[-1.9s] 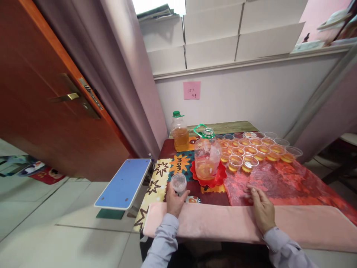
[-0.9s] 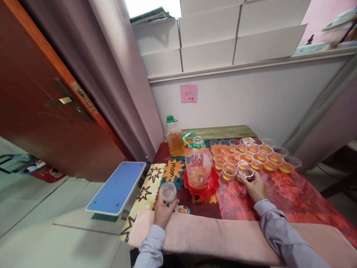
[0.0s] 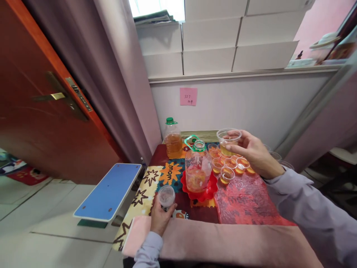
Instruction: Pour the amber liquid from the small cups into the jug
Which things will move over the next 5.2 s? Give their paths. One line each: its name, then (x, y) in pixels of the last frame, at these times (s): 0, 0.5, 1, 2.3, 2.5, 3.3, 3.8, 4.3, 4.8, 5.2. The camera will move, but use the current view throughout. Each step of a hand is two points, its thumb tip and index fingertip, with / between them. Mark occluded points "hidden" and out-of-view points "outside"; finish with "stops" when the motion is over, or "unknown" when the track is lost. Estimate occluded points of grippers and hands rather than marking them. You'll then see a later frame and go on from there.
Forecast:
stack of empty clear plastic cups: (166, 198) (166, 198) (167, 198) (166, 197) (166, 197) (167, 198) (167, 197) (175, 205) stops
small clear plastic cup: (229, 141) (213, 140) (213, 136) (211, 135) (211, 134) (208, 135) (204, 136) (195, 190) (180, 205) hidden
left hand: (174, 203)/(165, 194) (174, 203)/(166, 195) (174, 203)/(166, 195) (174, 203)/(167, 196) (174, 203)/(167, 196) (173, 203)/(167, 195) (174, 203)/(167, 195) (182, 210)/(173, 198) (184, 212)/(178, 201) (181, 210)/(173, 199)
right hand: (225, 145)/(226, 136) (210, 146)/(212, 137) (212, 143)/(209, 130) (213, 138)/(205, 126) (213, 139)/(205, 126) (212, 139)/(201, 127) (211, 139)/(197, 130) (194, 198)/(199, 169) (184, 214)/(184, 193) (186, 208)/(185, 192)

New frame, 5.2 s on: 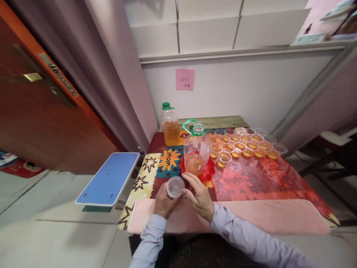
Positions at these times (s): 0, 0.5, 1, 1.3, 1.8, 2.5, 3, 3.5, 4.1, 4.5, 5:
stack of empty clear plastic cups: (175, 188) (165, 181) stops
small clear plastic cup: (224, 159) (224, 158) (230, 156) (232, 135) (213, 117) (211, 119) (210, 118) (209, 117) (206, 118) (204, 119) (201, 119)
left hand: (179, 192)/(171, 183) (175, 184)/(166, 182) stops
right hand: (185, 189)/(183, 175) (221, 161)/(230, 155) (224, 158)/(230, 153) (226, 138)/(228, 128) (210, 124)/(208, 111) (208, 126)/(204, 111) (210, 124)/(203, 109) (211, 124)/(201, 108) (209, 123)/(198, 109) (209, 123)/(196, 110) (208, 123)/(192, 112)

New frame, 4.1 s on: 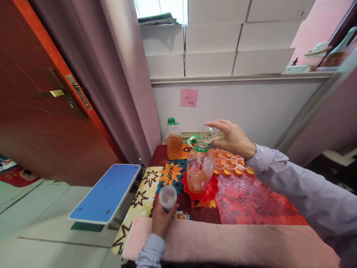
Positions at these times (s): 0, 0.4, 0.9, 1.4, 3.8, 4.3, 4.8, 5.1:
stack of empty clear plastic cups: (168, 198) (168, 199) (168, 198) (176, 203) (170, 200) stops
small clear plastic cup: (211, 135) (210, 135) (207, 136) (226, 155) hidden hidden hidden hidden
left hand: (175, 203)/(168, 196) (176, 203)/(168, 196) (176, 204)/(168, 196) (180, 208)/(171, 198) (180, 206)/(170, 199) (182, 206)/(172, 200) (182, 208)/(176, 204) (183, 208)/(176, 203)
right hand: (214, 140)/(204, 126) (214, 140)/(202, 127) (213, 139)/(198, 129) (210, 167)/(222, 136) unknown

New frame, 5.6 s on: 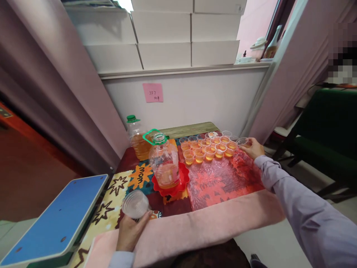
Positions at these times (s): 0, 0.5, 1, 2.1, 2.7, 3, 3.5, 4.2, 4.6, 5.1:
stack of empty clear plastic cups: (136, 205) (136, 206) (135, 204) (174, 206) (128, 191) (128, 193) (130, 194) (133, 195) stops
small clear plastic cup: (243, 144) (236, 143) (234, 141) (178, 198) hidden hidden hidden hidden hidden hidden
small clear plastic cup: (230, 149) (230, 149) (230, 149) (230, 149) (230, 149) (231, 149) (237, 146) (179, 131) (169, 129) (171, 130)
left hand: (150, 211)/(146, 208) (150, 211)/(146, 207) (149, 209)/(142, 206) (183, 210)/(172, 202) (144, 194)/(130, 199) (144, 194)/(130, 196) (146, 196)/(130, 199) (145, 199)/(134, 199) stops
right hand: (239, 146)/(245, 141) (239, 146)/(238, 138) (238, 145)/(233, 139) (178, 212)/(175, 185) (227, 151)/(235, 145) (226, 150)/(232, 147) (231, 148)/(236, 144) (171, 135)/(174, 126) (163, 137)/(164, 126) (168, 138)/(166, 125)

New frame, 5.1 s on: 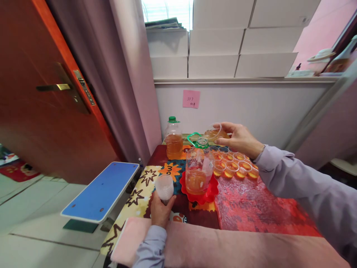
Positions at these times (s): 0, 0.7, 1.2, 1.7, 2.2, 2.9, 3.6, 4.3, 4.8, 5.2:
stack of empty clear plastic cups: (165, 188) (164, 188) (165, 188) (165, 187) (165, 187) (165, 188) (167, 189) (180, 199) (160, 186) (159, 186)
small clear plastic cup: (216, 134) (216, 131) (216, 130) (215, 130) (214, 130) (211, 130) (220, 124) (185, 199) hidden hidden
left hand: (174, 195)/(164, 191) (173, 195)/(164, 191) (173, 195)/(164, 192) (174, 195)/(164, 192) (173, 195)/(164, 192) (173, 195)/(164, 192) (175, 196)/(166, 194) (184, 207)/(174, 195) (170, 192)/(159, 196) (171, 191)/(159, 194)
right hand: (214, 141)/(211, 129) (215, 138)/(211, 125) (216, 136)/(211, 123) (217, 135)/(211, 121) (216, 134)/(208, 121) (215, 135)/(203, 122) (217, 134)/(220, 108) (188, 210)/(189, 183) (255, 167)/(273, 162) (251, 168)/(260, 165)

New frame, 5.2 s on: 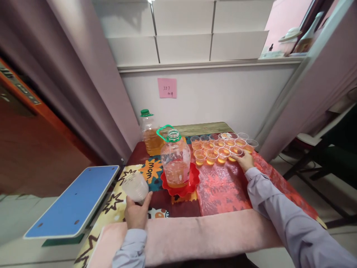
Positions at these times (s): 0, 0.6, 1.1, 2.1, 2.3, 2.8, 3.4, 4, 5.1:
stack of empty clear plastic cups: (136, 188) (140, 188) (142, 188) (143, 188) (155, 192) (163, 200) (137, 190) (136, 190) (140, 191)
small clear plastic cup: (235, 154) (239, 148) (235, 147) (231, 145) (232, 149) (166, 195) hidden hidden hidden
small clear plastic cup: (223, 155) (223, 155) (223, 155) (223, 155) (223, 155) (223, 155) (223, 155) (224, 154) (190, 127)
left hand: (150, 191)/(137, 197) (153, 192)/(142, 195) (154, 193)/(144, 193) (155, 193)/(144, 193) (159, 197)/(149, 192) (167, 205)/(157, 194) (151, 193)/(141, 196) (150, 192)/(140, 199) (151, 195)/(142, 194)
right hand: (229, 154)/(238, 150) (232, 152)/(238, 144) (234, 150)/(234, 140) (233, 149)/(226, 140) (226, 154)/(231, 140) (167, 205)/(173, 176) (212, 164)/(220, 151) (218, 154)/(226, 151) (182, 127)/(188, 115)

